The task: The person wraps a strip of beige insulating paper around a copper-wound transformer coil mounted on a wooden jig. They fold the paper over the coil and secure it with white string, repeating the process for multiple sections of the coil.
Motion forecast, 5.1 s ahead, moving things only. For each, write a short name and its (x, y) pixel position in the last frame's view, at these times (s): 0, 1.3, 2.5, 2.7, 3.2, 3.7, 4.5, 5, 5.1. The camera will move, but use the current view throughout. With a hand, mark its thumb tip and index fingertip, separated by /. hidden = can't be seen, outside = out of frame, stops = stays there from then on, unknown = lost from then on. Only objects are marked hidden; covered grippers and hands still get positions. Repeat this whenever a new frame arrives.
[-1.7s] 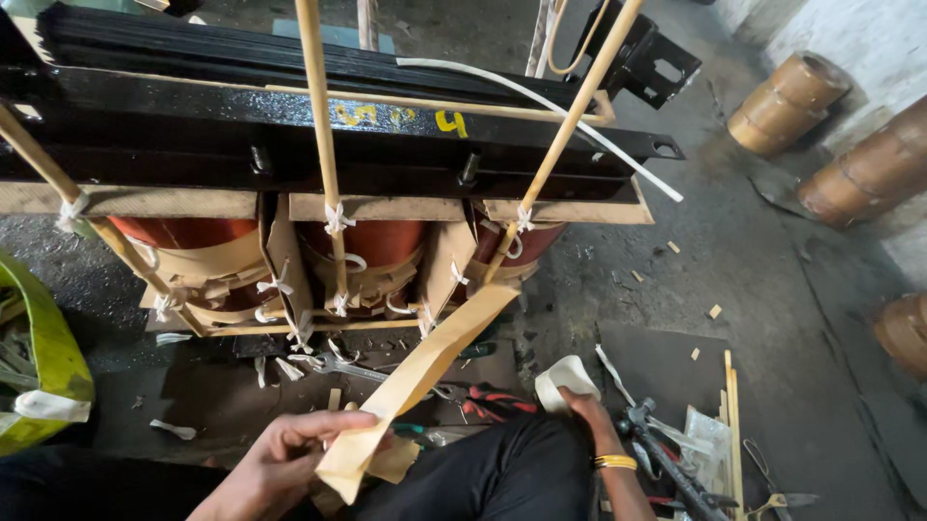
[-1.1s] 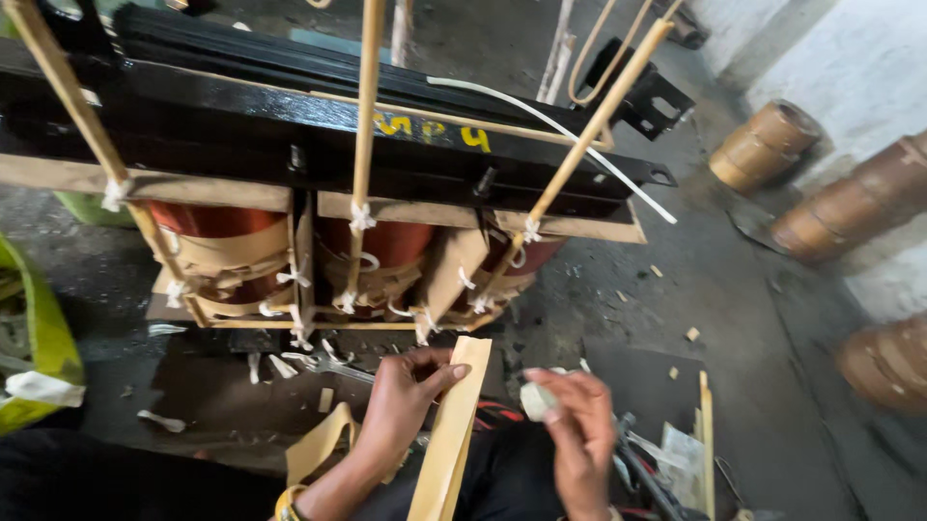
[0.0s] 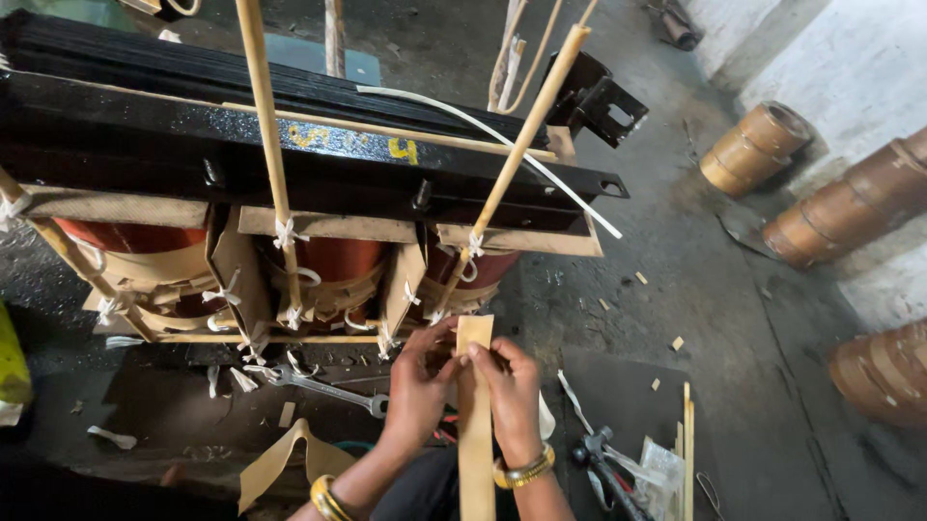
beige insulating paper strip: (475, 420) (472, 265) (542, 315) (518, 306) (465, 332) (453, 303) (451, 288) (447, 258) (448, 259)
left hand: (464, 358)/(455, 318) (433, 266)/(428, 254) (460, 281)/(449, 278) (455, 281)/(448, 281) (449, 273)/(448, 278) (452, 275)/(459, 272) (473, 278)/(458, 261) stops
right hand: (475, 349)/(473, 356) (465, 271)/(470, 261) (434, 277)/(441, 276) (415, 267)/(426, 264) (476, 257)/(473, 251) (476, 271)/(477, 244) (478, 247)/(485, 234) (478, 264)/(492, 242) (482, 264)/(497, 247)

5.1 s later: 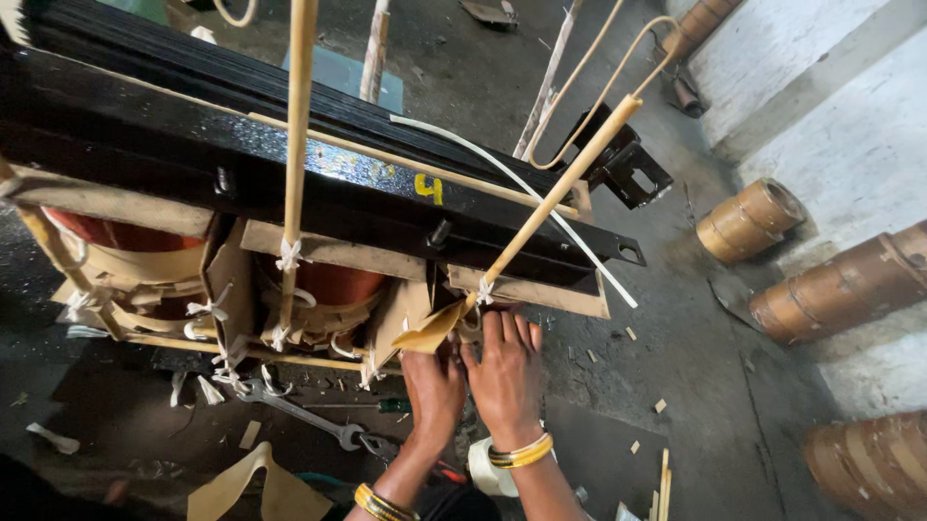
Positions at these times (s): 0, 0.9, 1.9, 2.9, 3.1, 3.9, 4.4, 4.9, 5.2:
beige insulating paper strip: (432, 330) (450, 362) (435, 323) (422, 344) (449, 296) (448, 283) (452, 296) (438, 326) (440, 302)
left hand: (449, 353)/(448, 331) (450, 355)/(439, 339) (439, 327)/(438, 320) (441, 330)/(446, 322) (444, 330)/(449, 329) (455, 331)/(450, 340) (450, 330)/(452, 339) (455, 338)/(454, 329) (470, 361)/(456, 335)
right hand: (467, 343)/(485, 328) (431, 403)/(448, 408) (467, 321)/(477, 307) (475, 316)/(478, 302) (472, 320)/(471, 308) (475, 343)/(481, 324) (478, 332)/(488, 326) (483, 341)/(487, 327) (480, 343)/(484, 328)

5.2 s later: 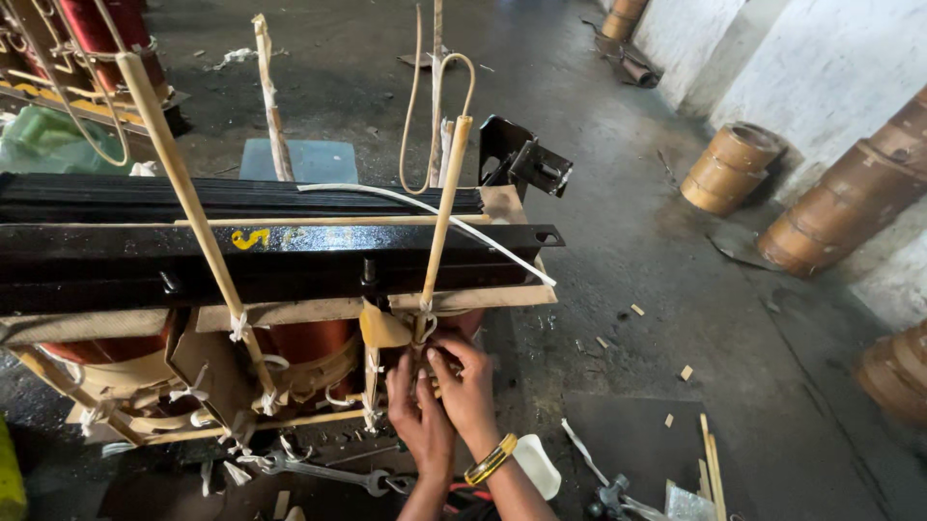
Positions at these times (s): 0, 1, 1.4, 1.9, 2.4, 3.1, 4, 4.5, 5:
beige insulating paper strip: (384, 327) (387, 318) (396, 331) (416, 357) (416, 355) (431, 355) (446, 330) (405, 358) (366, 381)
left hand: (420, 371)/(407, 352) (418, 383)/(388, 357) (427, 372)/(401, 354) (402, 355)/(412, 361) (402, 355)/(413, 363) (407, 366)/(394, 348) (399, 345)/(394, 337) (395, 339)/(390, 337) (408, 368)/(405, 363)
right hand: (429, 353)/(430, 339) (428, 348)/(431, 339) (424, 348)/(428, 339) (415, 364)/(421, 341) (414, 363)/(421, 343) (428, 365)/(427, 344) (464, 320)/(466, 311) (400, 362)/(405, 364) (370, 368)/(371, 361)

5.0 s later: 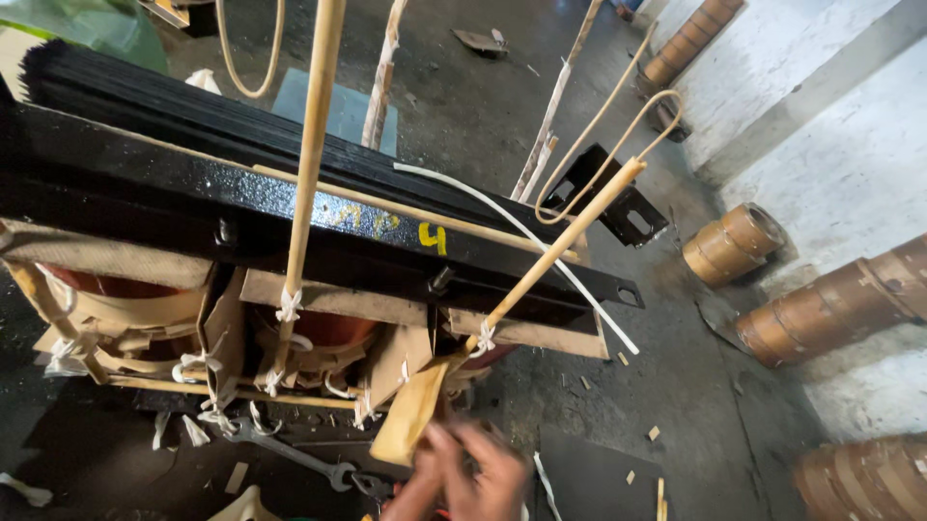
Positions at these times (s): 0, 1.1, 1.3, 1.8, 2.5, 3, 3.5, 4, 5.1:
beige insulating paper strip: (410, 412) (441, 396) (428, 394) (465, 378) (473, 383) (512, 386) (498, 388) (529, 382) (542, 409)
left hand: (443, 397)/(438, 388) (466, 425)/(451, 388) (473, 421)/(454, 378) (472, 389)/(471, 375) (492, 453)/(473, 394) (477, 382)/(470, 392) (463, 381)/(456, 390) (472, 389)/(468, 377) (486, 378)/(476, 365)
right hand: (446, 420)/(446, 410) (466, 384)/(477, 369) (466, 382)/(479, 364) (504, 409)/(505, 374) (494, 406)/(506, 391) (528, 404)/(529, 390) (537, 382)/(495, 392) (513, 382)/(506, 368) (511, 398)/(517, 384)

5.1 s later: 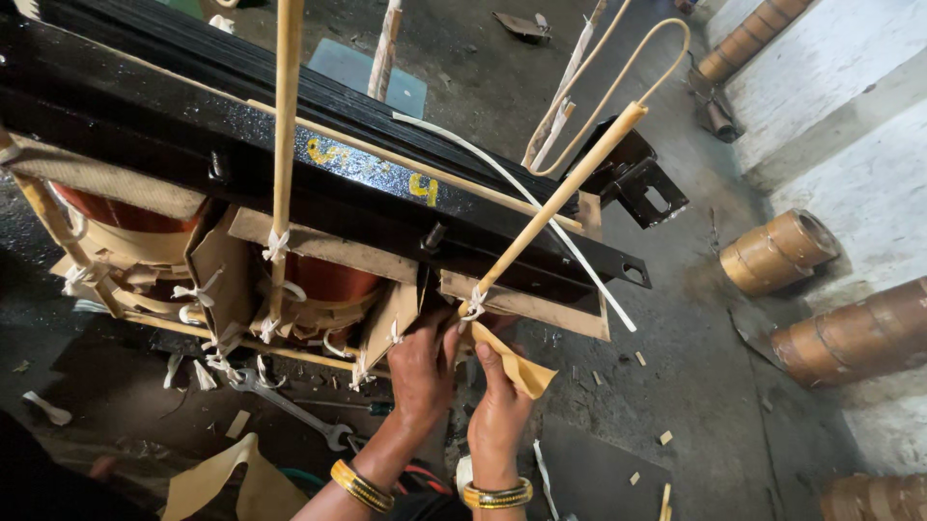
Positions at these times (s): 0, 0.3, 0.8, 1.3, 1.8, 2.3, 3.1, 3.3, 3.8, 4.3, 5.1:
beige insulating paper strip: (513, 363) (503, 370) (440, 373) (403, 337) (421, 290) (417, 316) (427, 335) (430, 335) (429, 338) (441, 346) (464, 347)
left hand: (457, 326)/(447, 311) (458, 323)/(450, 315) (427, 345)/(420, 329) (416, 343)/(399, 335) (414, 329)/(411, 344) (418, 378)/(400, 335) (427, 347)/(411, 336) (424, 345)/(418, 344) (425, 370)/(407, 340) (431, 359)/(428, 328) (429, 349)/(414, 362)
right hand: (483, 350)/(492, 338) (472, 352)/(476, 342) (404, 343)/(414, 337) (394, 348)/(409, 325) (419, 317)/(433, 306) (414, 326)/(435, 311) (452, 370)/(457, 326) (453, 368)/(454, 327) (429, 345)/(442, 336) (438, 359)/(456, 337) (457, 352)/(469, 333)

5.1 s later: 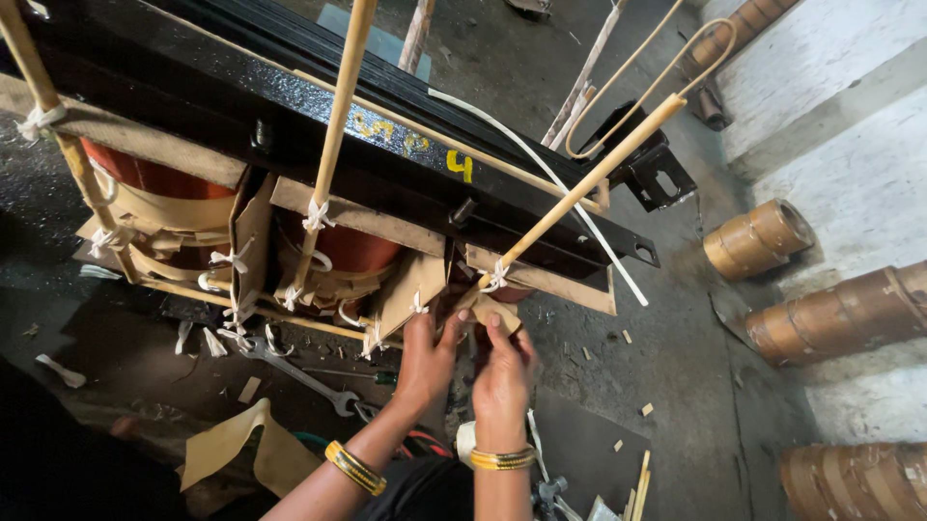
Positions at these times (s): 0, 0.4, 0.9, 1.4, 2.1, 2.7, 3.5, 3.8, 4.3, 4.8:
beige insulating paper strip: (495, 314) (485, 314) (437, 292) (451, 300) (462, 315) (461, 312) (479, 324) (485, 319) (480, 304) (479, 303)
left hand: (463, 316)/(446, 328) (460, 310)/(453, 302) (453, 314)/(443, 315) (441, 302)/(440, 294) (457, 313)/(450, 321) (455, 312)/(449, 315) (485, 359)/(468, 311) (479, 337)/(474, 297) (483, 312)/(479, 296) (479, 316)/(478, 300)
right hand: (493, 318)/(501, 302) (488, 329)/(495, 330) (420, 291)/(424, 282) (495, 407)/(507, 389) (506, 494)/(502, 470) (525, 425)/(545, 399) (467, 323)/(478, 314) (483, 342)/(494, 315) (439, 335)/(466, 307) (458, 336)/(482, 309)

